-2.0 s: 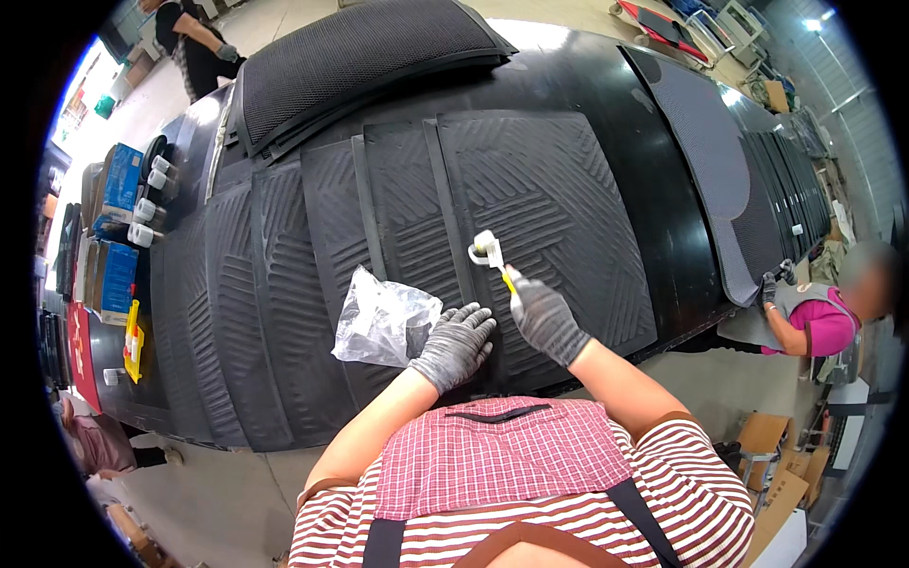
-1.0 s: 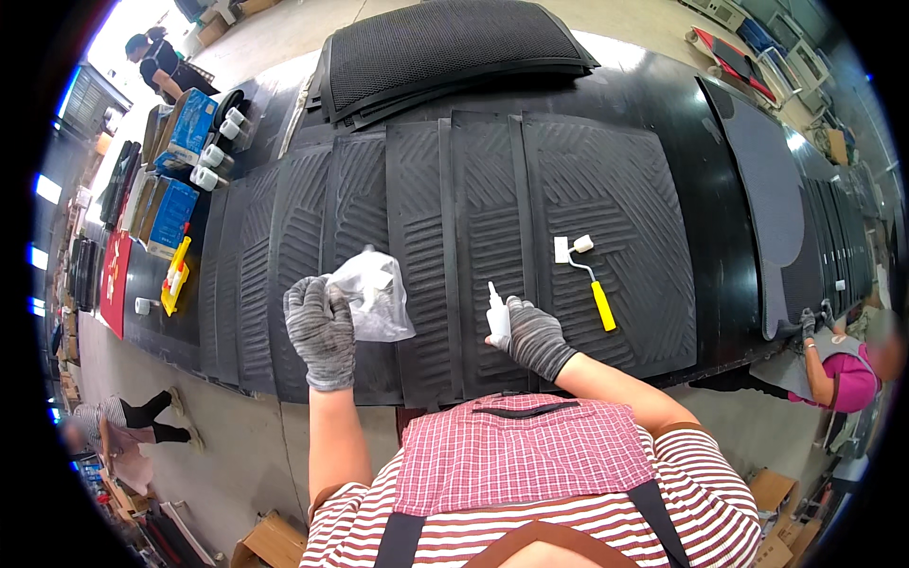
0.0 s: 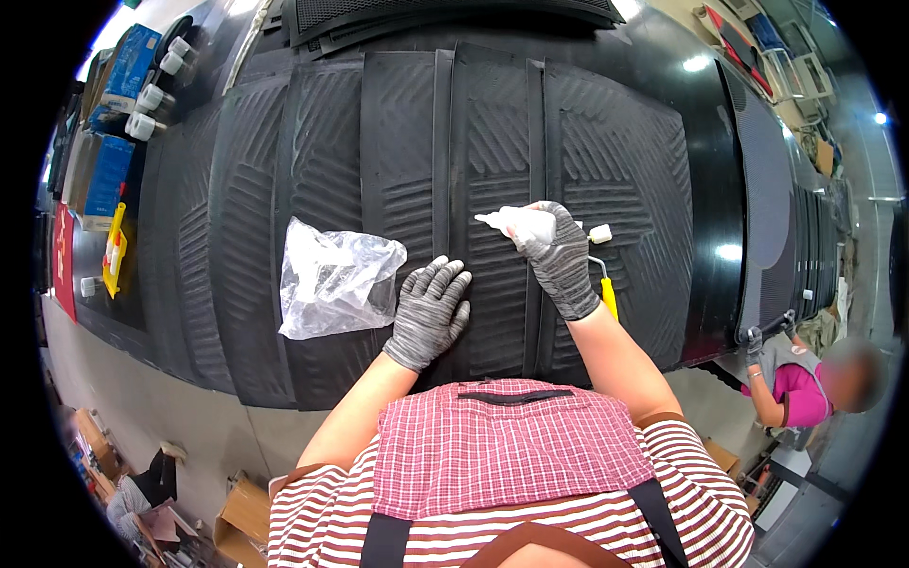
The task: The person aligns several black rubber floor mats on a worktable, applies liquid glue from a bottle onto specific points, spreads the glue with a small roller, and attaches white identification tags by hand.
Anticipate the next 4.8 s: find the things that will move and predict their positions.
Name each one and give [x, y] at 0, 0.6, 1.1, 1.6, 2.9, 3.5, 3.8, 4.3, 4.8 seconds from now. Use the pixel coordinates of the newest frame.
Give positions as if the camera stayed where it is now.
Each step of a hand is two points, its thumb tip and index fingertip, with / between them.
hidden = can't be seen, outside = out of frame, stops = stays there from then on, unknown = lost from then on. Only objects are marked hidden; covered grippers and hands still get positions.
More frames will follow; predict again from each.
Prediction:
white plastic glue bottle: [523, 223] [505, 241] [505, 239] [508, 231] [517, 236] [516, 240] [516, 244] [508, 227] [506, 234]
right hand: [511, 227]/[524, 214] [492, 244]/[503, 226] [491, 246]/[506, 224] [496, 238]/[509, 219] [504, 241]/[518, 223] [501, 249]/[516, 229] [503, 251]/[517, 231] [497, 234]/[512, 215] [494, 241]/[507, 220]

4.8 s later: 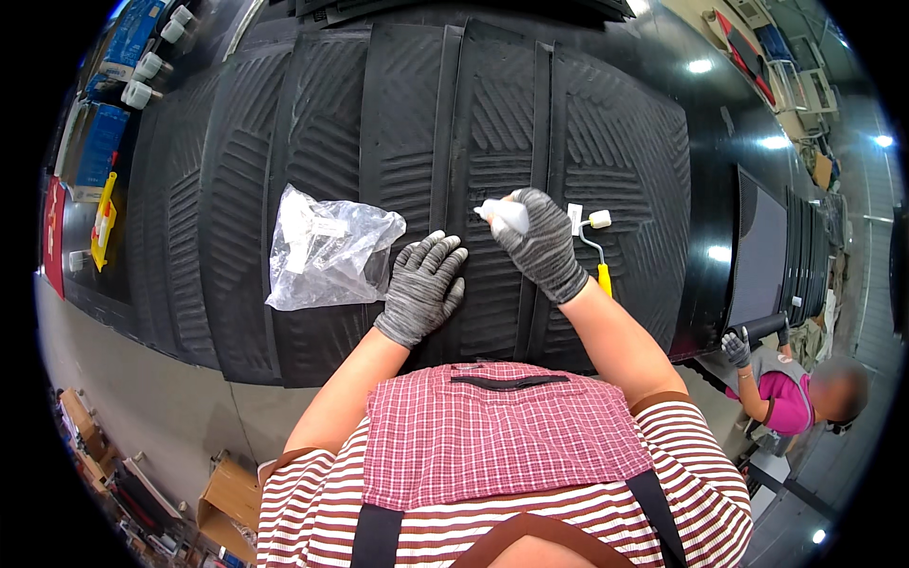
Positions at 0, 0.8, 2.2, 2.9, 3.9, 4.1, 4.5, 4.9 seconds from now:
small roller with yellow handle: [602, 263] [602, 263] [602, 263] [602, 263] [602, 263] [602, 263] [599, 265] [553, 262]
white plastic glue bottle: [506, 213] [493, 285] stops
small white identification tag: hidden hidden [422, 254] [476, 258] [477, 206] stops
left hand: [456, 283]/[462, 252] [429, 318]/[435, 294] [354, 279]/[345, 256] [460, 254]/[460, 243] [460, 244]/[469, 221] [462, 241]/[471, 221] [461, 267]/[470, 245] [445, 307]/[452, 284]
right hand: [493, 219]/[508, 199] [508, 273]/[508, 263] [424, 258]/[426, 254] [486, 256]/[486, 249] [482, 200]/[483, 193] [491, 197]/[496, 177] [589, 279]/[609, 268] [557, 287]/[564, 261]

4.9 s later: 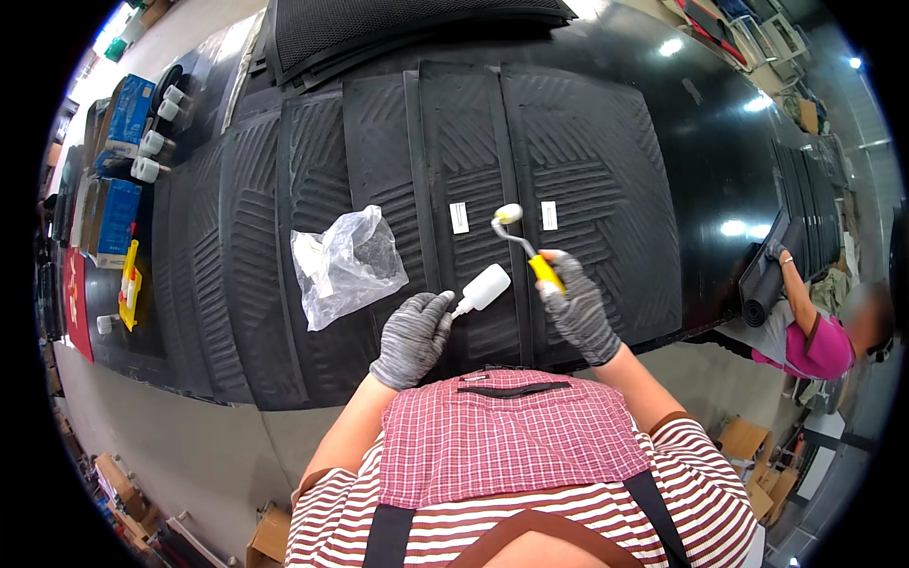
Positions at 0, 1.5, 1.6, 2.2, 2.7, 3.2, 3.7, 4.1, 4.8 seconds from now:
small roller with yellow handle: [534, 257] [468, 243] [479, 266] [556, 256] [563, 265] stops
white plastic glue bottle: [483, 288] [483, 288] [483, 288] [483, 288] [486, 281] [429, 232] [398, 225] [401, 244] [401, 253]
clear plastic bag of white tags: [347, 266] [347, 266] [347, 266] [346, 261] [317, 250] [326, 258] stops
left hand: [447, 316]/[449, 294] [458, 318]/[456, 296] [457, 316]/[455, 293] [435, 301]/[430, 271] [326, 283]/[315, 254] [338, 289]/[321, 261] [340, 292]/[322, 263] unknown
right hand: [545, 279]/[546, 255] [475, 274]/[475, 253] [491, 292]/[488, 269] [514, 282]/[517, 249] [492, 296]/[495, 265] [437, 229]/[446, 222] [401, 226]/[417, 213] [404, 250]/[418, 229] [405, 255]/[416, 236]

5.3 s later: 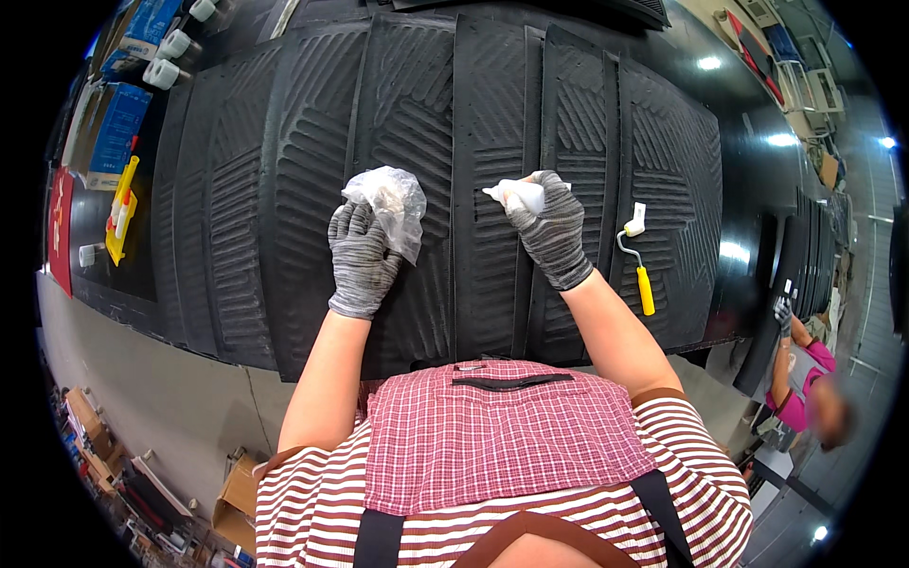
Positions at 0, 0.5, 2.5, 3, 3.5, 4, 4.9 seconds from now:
white plastic glue bottle: [518, 195] [525, 193] [514, 197] [510, 214] [529, 204] [569, 279] [580, 276]
left hand: [394, 241]/[380, 206] [395, 244]/[378, 208] [395, 241]/[378, 205] [395, 242]/[378, 206] [393, 243]/[377, 208] [403, 252]/[391, 214] [368, 207]/[352, 176]
right hand: [509, 193]/[523, 184] [515, 192]/[530, 183] [505, 206]/[520, 189] [501, 209]/[516, 195] [528, 201]/[540, 192] [573, 272]/[587, 257] [396, 236]/[403, 210]

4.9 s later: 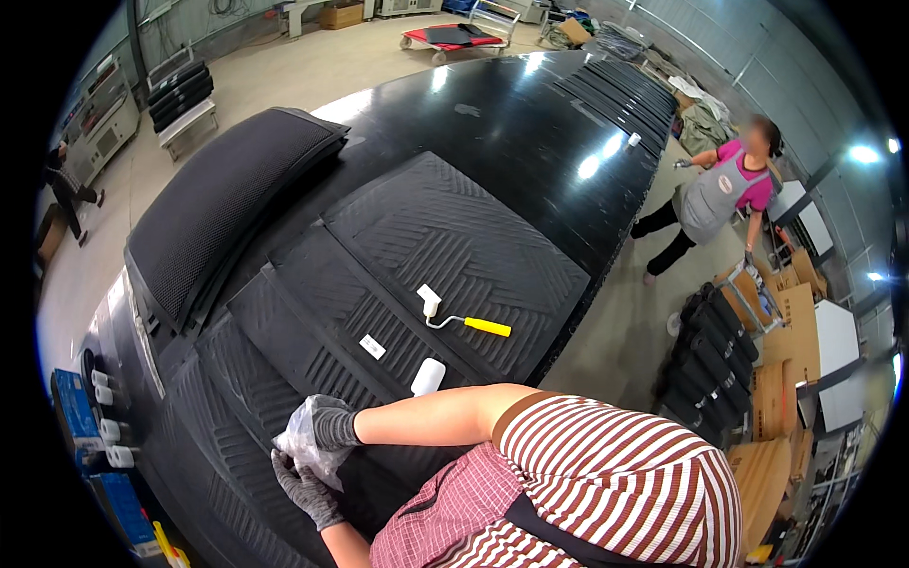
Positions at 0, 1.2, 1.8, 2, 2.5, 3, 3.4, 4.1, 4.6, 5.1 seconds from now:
clear plastic bag of white tags: [311, 439] [306, 449] [333, 432] [334, 428] [283, 454] [288, 464] stops
small white identification tag: hidden hidden hidden hidden [338, 426] [352, 420] [353, 410] [340, 403] [340, 400] [333, 400]
left hand: [297, 458]/[276, 448] [303, 465]/[284, 455] [308, 459]/[284, 443] [304, 448]/[289, 428] [288, 464]/[292, 458] [356, 428]/[365, 429] [361, 437]/[352, 428] [369, 431]/[355, 413] [367, 425]/[354, 409] [369, 444]/[358, 426]
right hand: [317, 463]/[307, 446] [329, 478]/[299, 458] [303, 434]/[312, 438] [323, 435]/[320, 418] [359, 416]/[347, 413] [366, 409]/[367, 408] [364, 401]/[362, 396] [348, 391]/[345, 386] [348, 376]/[330, 362] [489, 325]/[488, 311]

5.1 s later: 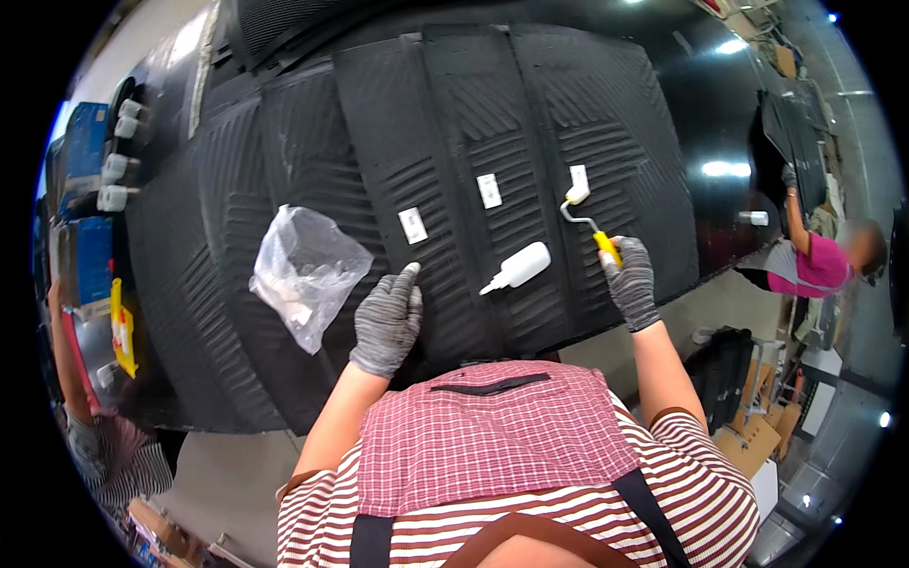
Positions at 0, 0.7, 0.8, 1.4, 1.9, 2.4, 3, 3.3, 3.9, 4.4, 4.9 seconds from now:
small roller with yellow handle: [598, 231] [430, 222] [431, 214] [426, 234] [505, 276] [549, 218] stops
white plastic glue bottle: [521, 266] [521, 266] [521, 266] [521, 266] [521, 266] [517, 266] [450, 269] [384, 252] [340, 253] [339, 277] [334, 266]
clear plastic bag of white tags: [307, 273] [307, 273] [307, 273] [307, 273] [307, 273] [309, 264] [233, 282] [239, 287] stops
left hand: [414, 291]/[415, 266] [415, 292]/[418, 270] [415, 291]/[417, 271] [408, 287]/[408, 275] [403, 304]/[404, 291] [293, 315]/[271, 284] [285, 317]/[247, 290] [329, 301]/[286, 269] stops
right hand: [607, 252]/[617, 238] [448, 252]/[442, 215] [449, 248]/[441, 208] [447, 268]/[436, 229] [531, 304]/[523, 266] [533, 260]/[525, 229] [462, 269]/[457, 238] [396, 249]/[401, 225] [347, 258]/[360, 233] [351, 279]/[357, 255] [347, 270]/[352, 246]

